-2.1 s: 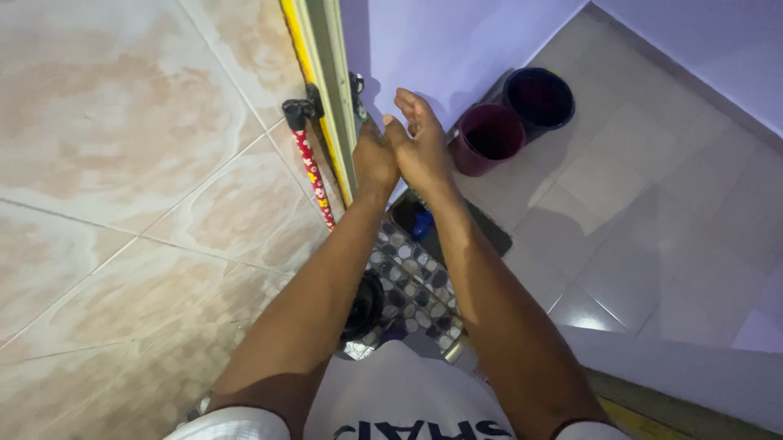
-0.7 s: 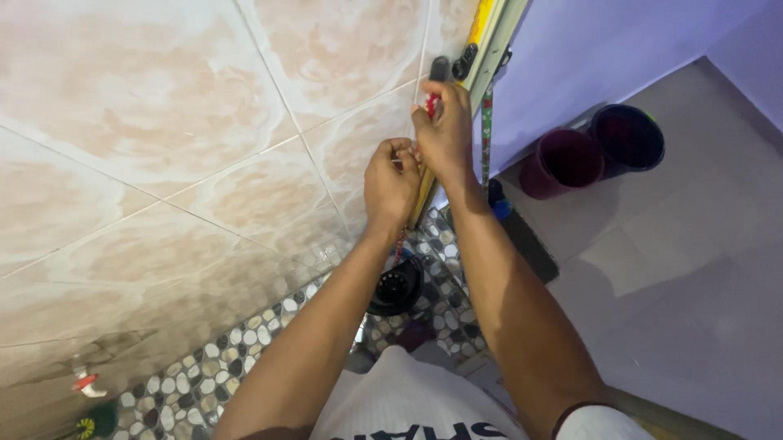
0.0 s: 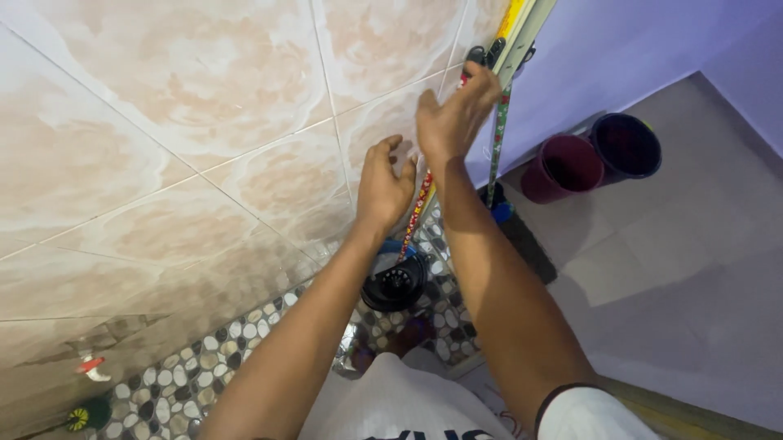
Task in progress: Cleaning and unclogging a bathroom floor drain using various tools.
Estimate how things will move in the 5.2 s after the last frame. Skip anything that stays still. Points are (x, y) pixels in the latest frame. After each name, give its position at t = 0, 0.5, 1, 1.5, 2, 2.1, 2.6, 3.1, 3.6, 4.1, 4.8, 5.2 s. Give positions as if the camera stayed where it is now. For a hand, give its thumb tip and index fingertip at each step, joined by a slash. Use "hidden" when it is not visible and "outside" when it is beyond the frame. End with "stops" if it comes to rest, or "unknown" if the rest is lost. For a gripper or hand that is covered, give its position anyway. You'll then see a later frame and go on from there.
mop with red floral handle: (427, 183) (394, 183) (418, 209) (419, 219) (414, 231) (413, 235) (398, 246) (381, 259) (352, 262) (267, 323) outside outside
blue mop bucket with black wringer: (393, 277) (393, 277) (393, 277) (393, 277) (396, 280) (395, 281) (392, 282) (370, 289) (335, 313) (295, 356) outside outside
left hand: (411, 160)/(397, 136) (401, 172)/(395, 157) (423, 152)/(417, 143) (470, 182)/(448, 210) (462, 202)/(441, 218) (458, 209)/(436, 225) (429, 225)/(413, 246) (387, 246)/(383, 259) (361, 242)/(351, 260) (266, 306)/(238, 341) outside outside
right hand: (430, 92)/(472, 65) (383, 129)/(393, 121) (411, 166)/(417, 179) (401, 205)/(422, 174) (400, 219)/(410, 195) (400, 223)/(406, 202) (388, 230)/(385, 222) (366, 261)/(361, 248) (341, 257)/(330, 256) (250, 340)/(239, 325) outside outside

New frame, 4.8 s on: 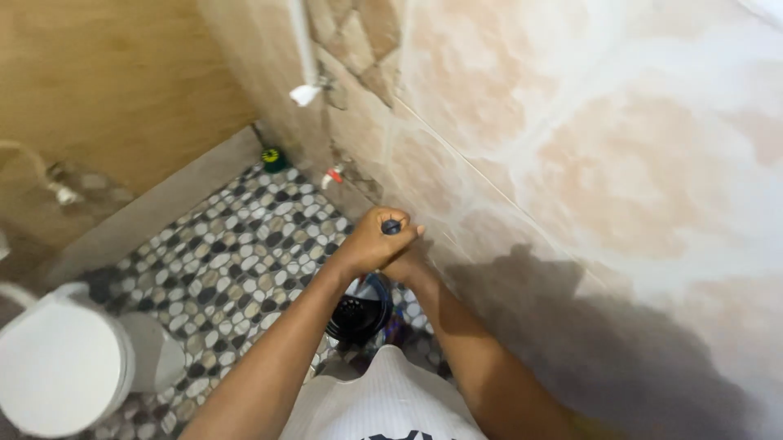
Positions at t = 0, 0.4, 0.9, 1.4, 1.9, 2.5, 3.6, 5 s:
mop with red floral handle: (379, 252) (338, 242) (328, 228) (332, 214) (355, 194) (399, 194) (388, 186) (391, 185)
blue mop bucket with black wringer: (360, 308) (343, 293) (345, 268) (344, 251) (351, 246) (379, 240) (373, 225) (375, 218)
printed panel door with yellow frame: outside outside outside outside hidden hidden hidden (510, 324)
left hand: (422, 229)/(394, 245) (360, 199)/(338, 223) (335, 173)/(324, 198) (344, 156)/(328, 181) (387, 147)/(362, 163) (442, 160)/(421, 170) (425, 163)/(394, 161) (434, 162)/(402, 160)
right hand: (365, 254)/(365, 242) (326, 245)/(320, 237) (311, 231)/(302, 219) (319, 214)/(310, 199) (345, 196)/(344, 181) (394, 189)/(403, 178) (388, 187)/(393, 182) (387, 184)/(392, 178)

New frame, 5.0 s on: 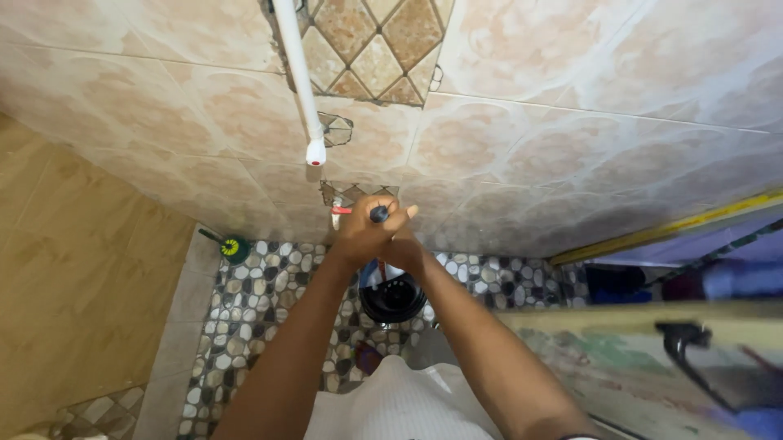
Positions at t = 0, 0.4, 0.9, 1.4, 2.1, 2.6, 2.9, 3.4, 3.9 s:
mop with red floral handle: (379, 247) (381, 250) (382, 256) (384, 257) (368, 289) (396, 307) (425, 321) (476, 359) (591, 377)
blue mop bucket with black wringer: (391, 291) (393, 292) (378, 302) (373, 301) (365, 314) (382, 327) (407, 338) (468, 366) (551, 351)
printed panel door with yellow frame: (636, 373) (648, 353) (653, 351) (636, 376) outside stops
left hand: (413, 211)/(383, 227) (414, 215)/(380, 229) (425, 222)/(396, 233) (435, 234)/(401, 238) (411, 294)/(378, 288) (454, 316)/(430, 312) (481, 346)/(461, 333) (516, 403)/(497, 384) outside/(644, 430)
right hand: (369, 241)/(370, 233) (373, 242)/(372, 232) (373, 249)/(372, 230) (377, 246)/(374, 238) (375, 271)/(380, 264) (407, 273)/(421, 265) (426, 292)/(439, 288) (473, 329)/(499, 326) (588, 348)/(597, 341)

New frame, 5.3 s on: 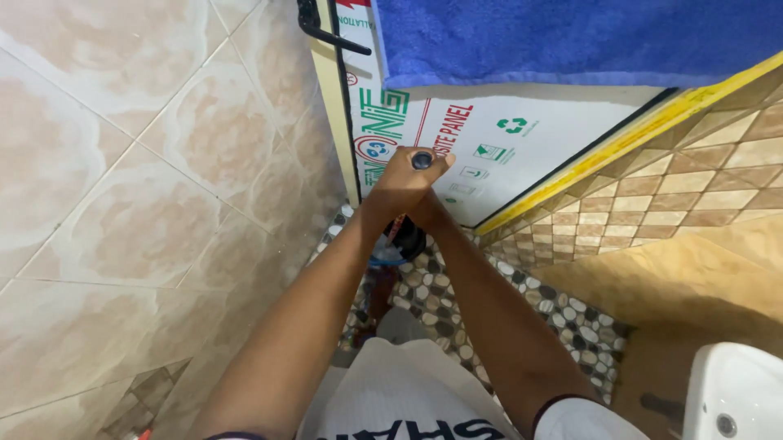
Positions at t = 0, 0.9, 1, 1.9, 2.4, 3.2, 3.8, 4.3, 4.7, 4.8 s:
mop with red floral handle: (404, 208) (434, 188) (438, 179) (446, 170) (441, 177) (434, 201) (434, 205) (442, 189) (434, 190) (430, 196)
blue mop bucket with black wringer: (396, 242) (431, 236) stops
left hand: (451, 160)/(425, 181) (482, 120)/(477, 129) (489, 96)/(484, 114) (423, 177)/(421, 161) (436, 201)/(431, 179) (434, 216)/(429, 206) (448, 216)/(442, 201) (453, 191)/(439, 189) (445, 199)/(436, 184) (440, 204)/(434, 185)
right hand: (394, 192)/(392, 176) (420, 164)/(415, 142) (424, 160)/(422, 132) (429, 132)/(448, 143) (419, 123)/(444, 143) (407, 187)/(432, 195) (411, 189)/(440, 193) (425, 176)/(448, 192) (420, 179)/(441, 191) (417, 188)/(426, 195)

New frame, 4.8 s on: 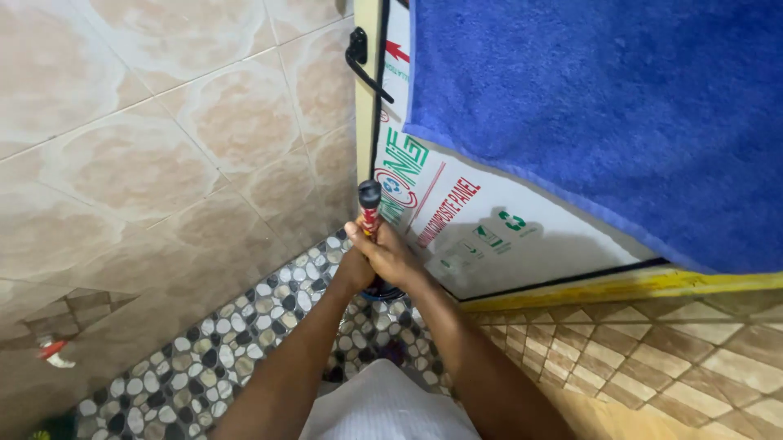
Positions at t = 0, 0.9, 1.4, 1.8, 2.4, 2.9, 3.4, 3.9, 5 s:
mop with red floral handle: (369, 238) (360, 227) (355, 211) (351, 192) (320, 150) (277, 156) (264, 270) (232, 319) (184, 348)
left hand: (383, 250)/(387, 230) (367, 241)/(356, 224) (358, 240)/(355, 233) (356, 226)/(349, 220) (354, 187)/(349, 178) (306, 212)/(310, 214) (278, 270)/(277, 256) (268, 299)/(266, 299) (224, 322)/(219, 323)
right hand: (347, 227)/(356, 236) (349, 207)/(360, 202) (335, 198)/(337, 192) (334, 200)/(335, 199) (301, 151)/(308, 151) (261, 147)/(259, 145) (215, 257)/(233, 262) (193, 292)/(222, 305) (137, 351)/(168, 349)

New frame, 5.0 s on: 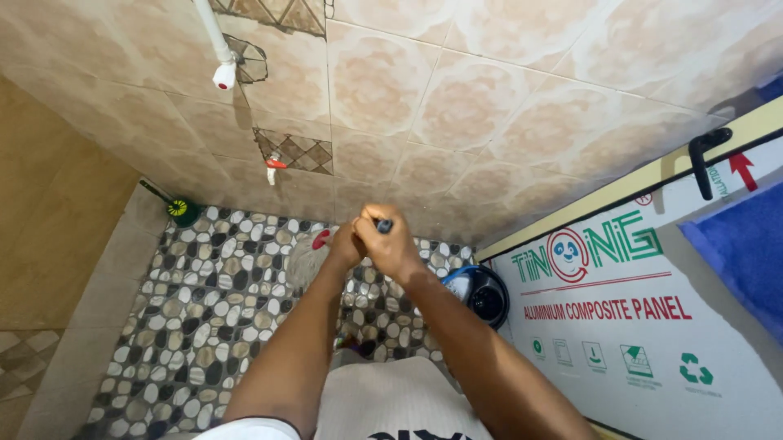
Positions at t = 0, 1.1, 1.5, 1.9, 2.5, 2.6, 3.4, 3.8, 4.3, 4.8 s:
mop with red floral handle: (355, 235) (404, 256) (335, 245) (345, 255) (373, 274) (357, 268) (260, 276) (253, 297) (246, 269) (245, 307)
left hand: (375, 235)/(370, 233) (419, 256)/(419, 250) (347, 226)/(345, 235) (367, 254)/(358, 255) (389, 269)/(387, 265) (382, 260)/(367, 239) (287, 260)/(285, 259) (271, 286)/(272, 293) (284, 240)/(276, 226) (259, 273)/(263, 257)
right hand: (356, 219)/(371, 235) (395, 235)/(414, 250) (322, 224)/(335, 247) (352, 225)/(371, 249) (333, 232)/(357, 253) (319, 234)/(343, 258) (208, 254)/(237, 266) (194, 273)/(221, 287) (218, 243)/(249, 252) (163, 317)/(209, 315)

